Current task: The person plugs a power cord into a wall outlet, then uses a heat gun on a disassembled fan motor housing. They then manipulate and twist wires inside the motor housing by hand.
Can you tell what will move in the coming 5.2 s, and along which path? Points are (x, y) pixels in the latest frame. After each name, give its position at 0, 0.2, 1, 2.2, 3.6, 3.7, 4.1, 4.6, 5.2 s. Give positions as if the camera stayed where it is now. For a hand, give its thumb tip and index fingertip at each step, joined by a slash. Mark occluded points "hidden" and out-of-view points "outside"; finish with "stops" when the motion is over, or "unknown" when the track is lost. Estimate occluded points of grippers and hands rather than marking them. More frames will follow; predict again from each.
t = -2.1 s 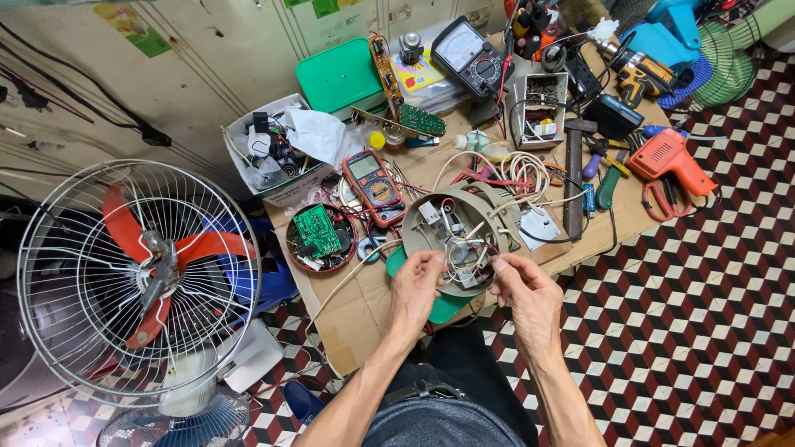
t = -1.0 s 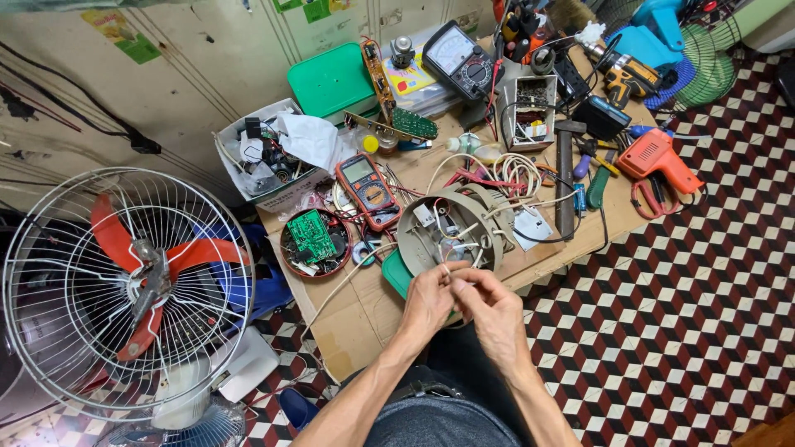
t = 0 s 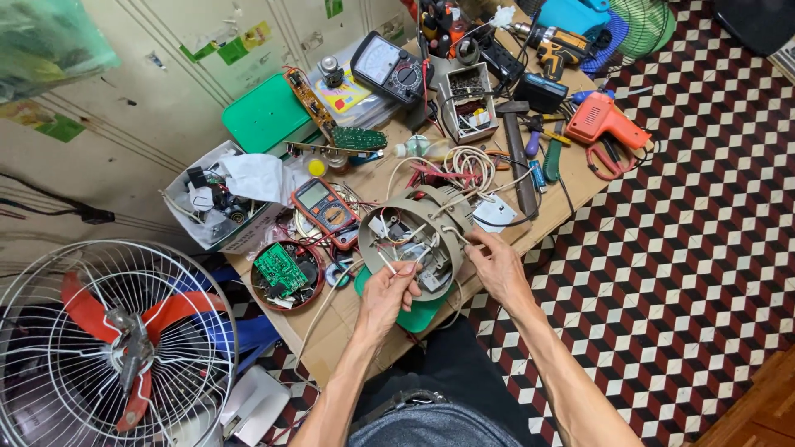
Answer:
white-sleeved fan motor wires: (407, 258) (407, 259) (406, 262) (416, 260) (424, 266) (424, 264) (422, 263) (424, 254) (420, 249)
left hand: (410, 266)/(419, 269) (411, 268)/(420, 270) (381, 264)/(396, 259) (411, 277)/(421, 269) (400, 280)/(398, 270) (400, 279)/(398, 270) (401, 279)/(398, 262) (404, 260)/(407, 254) (399, 248)/(403, 255)
right hand: (469, 249)/(469, 235) (468, 249)/(468, 241) (466, 252)/(467, 239) (437, 266)/(425, 262) (460, 240)/(455, 242) (460, 240)/(455, 241) (452, 241)/(446, 243) (450, 225)/(446, 229) (453, 214)/(452, 215)

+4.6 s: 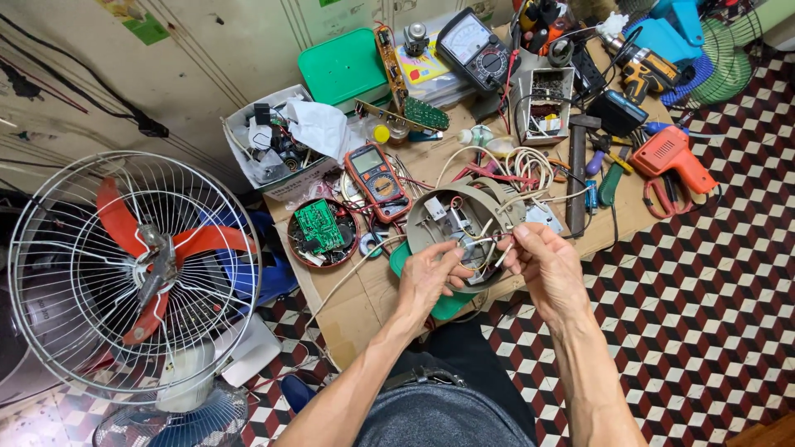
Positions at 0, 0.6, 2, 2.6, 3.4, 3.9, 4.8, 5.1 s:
white-sleeved fan motor wires: (482, 251) (481, 245) (473, 235) (479, 233) (479, 240) (482, 246) (466, 243) (468, 243)
left hand: (459, 251)/(457, 245) (458, 238)/(457, 246) (448, 249)/(445, 244) (465, 240)/(463, 233) (467, 258)/(468, 253) (464, 255)/(467, 255) (457, 263)/(463, 251) (453, 274)/(460, 250)
right hand: (523, 230)/(516, 232) (529, 219)/(526, 220) (518, 200)/(511, 204) (515, 212)/(508, 218) (518, 205)/(511, 211) (518, 222)/(515, 229) (426, 291)/(439, 256) (429, 292)/(442, 258)

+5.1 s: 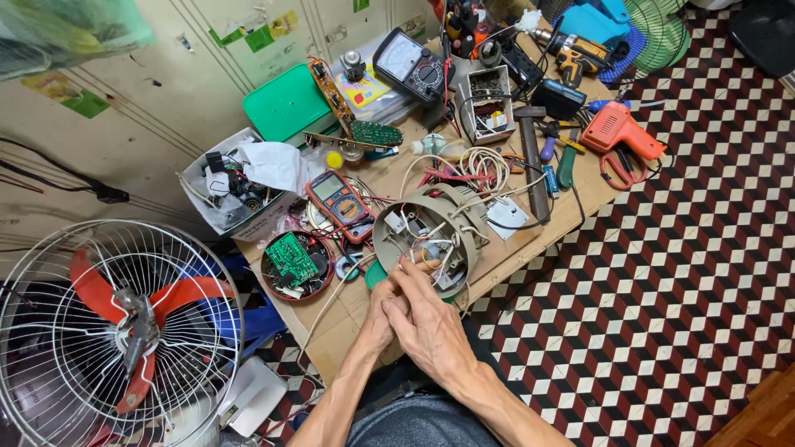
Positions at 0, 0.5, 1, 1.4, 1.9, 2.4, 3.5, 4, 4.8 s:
white-sleeved fan motor wires: (425, 252) (423, 254) (424, 264) (424, 269) (422, 273) (424, 278) (431, 273) (431, 272) (421, 256)
left hand: (419, 284)/(424, 259) (418, 286)/(430, 278) (410, 271)/(425, 267) (410, 264)/(426, 259) (403, 261)/(421, 258) (404, 260)/(419, 258) (406, 258)/(424, 258) (408, 260)/(424, 260) (414, 264)/(420, 266)
right hand: (390, 306)/(398, 271) (419, 283)/(412, 257) (460, 300)/(457, 284) (442, 307)/(443, 283) (435, 308)/(430, 295) (443, 316)/(444, 301) (475, 296)/(470, 290) (464, 305)/(467, 285) (418, 273)/(425, 254)

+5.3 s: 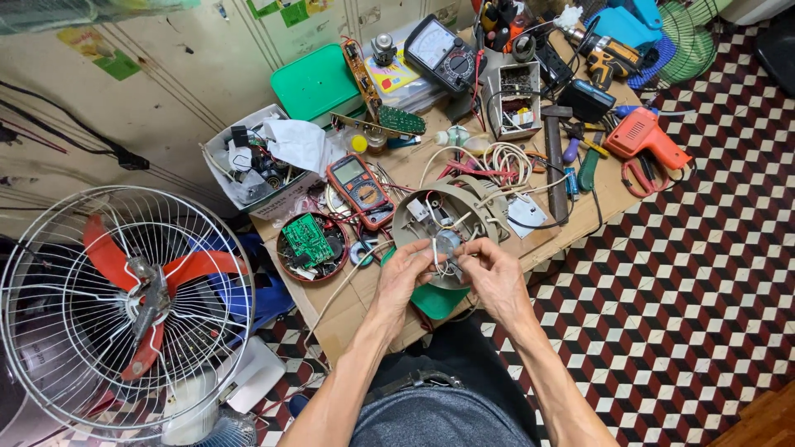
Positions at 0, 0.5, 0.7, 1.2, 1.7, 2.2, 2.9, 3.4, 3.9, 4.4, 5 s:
left hand: (428, 251)/(428, 243) (436, 255)/(441, 258) (437, 258)/(440, 261) (434, 270)/(440, 277) (438, 269)/(440, 267) (441, 271)/(445, 264) (444, 253)/(448, 259) (439, 254)/(449, 258) (447, 248)/(456, 252) stops
right hand: (464, 258)/(459, 257) (445, 238)/(447, 253) (446, 237)/(447, 252) (444, 243)/(443, 253) (457, 243)/(442, 250) (458, 243)/(451, 247) (458, 248)/(451, 251) (464, 262)/(457, 269) (457, 271)/(453, 282) (455, 257)/(449, 271) (455, 257)/(445, 271)

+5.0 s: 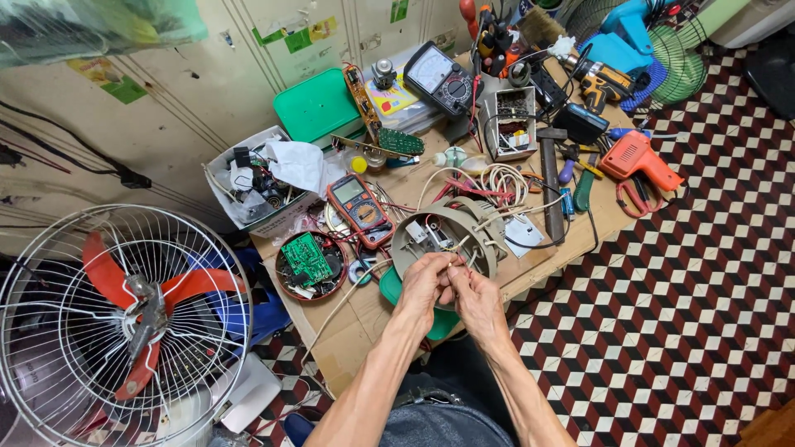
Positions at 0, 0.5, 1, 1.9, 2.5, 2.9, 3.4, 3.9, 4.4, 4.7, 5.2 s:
white-sleeved fan motor wires: (452, 260) (453, 268) (444, 258) (442, 253) (447, 260) (448, 255) (448, 251) (446, 242) (444, 243) (450, 238) (441, 255)
left hand: (447, 256)/(454, 258) (451, 256)/(457, 260) (437, 240)/(445, 236) (436, 235)/(442, 232) (438, 246)/(446, 244) (438, 247)/(443, 249) (439, 239)/(441, 242) (433, 226)/(435, 230) (428, 225)/(439, 232) (439, 239)/(445, 237) (391, 239)/(399, 234)
right hand: (453, 270)/(443, 284) (454, 279)/(448, 293) (465, 276)/(453, 277) (451, 257)/(449, 253) (453, 261)/(457, 266) (453, 262)/(456, 265) (455, 255)/(459, 261) (454, 254)/(458, 264) (451, 260)/(454, 266) (449, 270)/(451, 249) (482, 222)/(477, 218)

